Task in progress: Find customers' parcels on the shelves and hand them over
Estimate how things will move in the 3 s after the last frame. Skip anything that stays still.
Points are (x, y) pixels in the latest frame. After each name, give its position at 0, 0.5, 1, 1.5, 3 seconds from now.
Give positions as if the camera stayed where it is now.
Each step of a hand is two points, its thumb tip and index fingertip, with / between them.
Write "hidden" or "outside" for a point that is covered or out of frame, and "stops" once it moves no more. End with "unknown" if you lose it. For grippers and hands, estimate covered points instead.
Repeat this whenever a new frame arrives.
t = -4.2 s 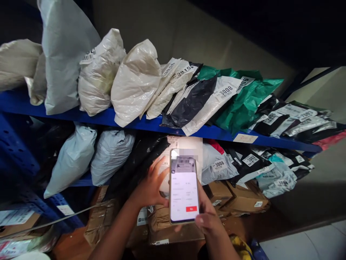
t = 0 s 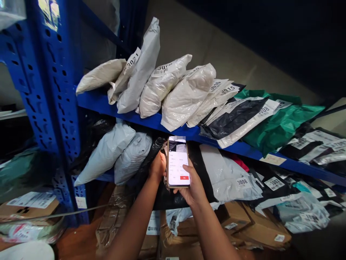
smartphone: (178, 163) (172, 159) (171, 160) (171, 160) (182, 169)
glossy black plastic mailer: hidden (177, 178) (176, 178) (176, 178) (170, 178)
right hand: (182, 166)/(180, 153) (174, 159)/(175, 151) (173, 160)/(173, 151) (173, 160)/(173, 151) (183, 170)/(189, 161)

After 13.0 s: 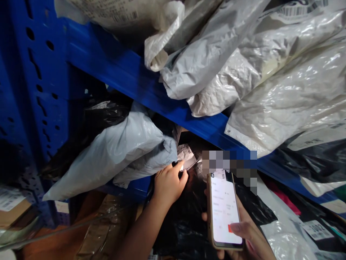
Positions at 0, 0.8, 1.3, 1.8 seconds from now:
smartphone: (224, 209) outside hidden outside
plump light grey mailer: (151, 160) hidden hidden (224, 191)
right hand: (228, 221)/(222, 187) outside/(260, 214) unknown

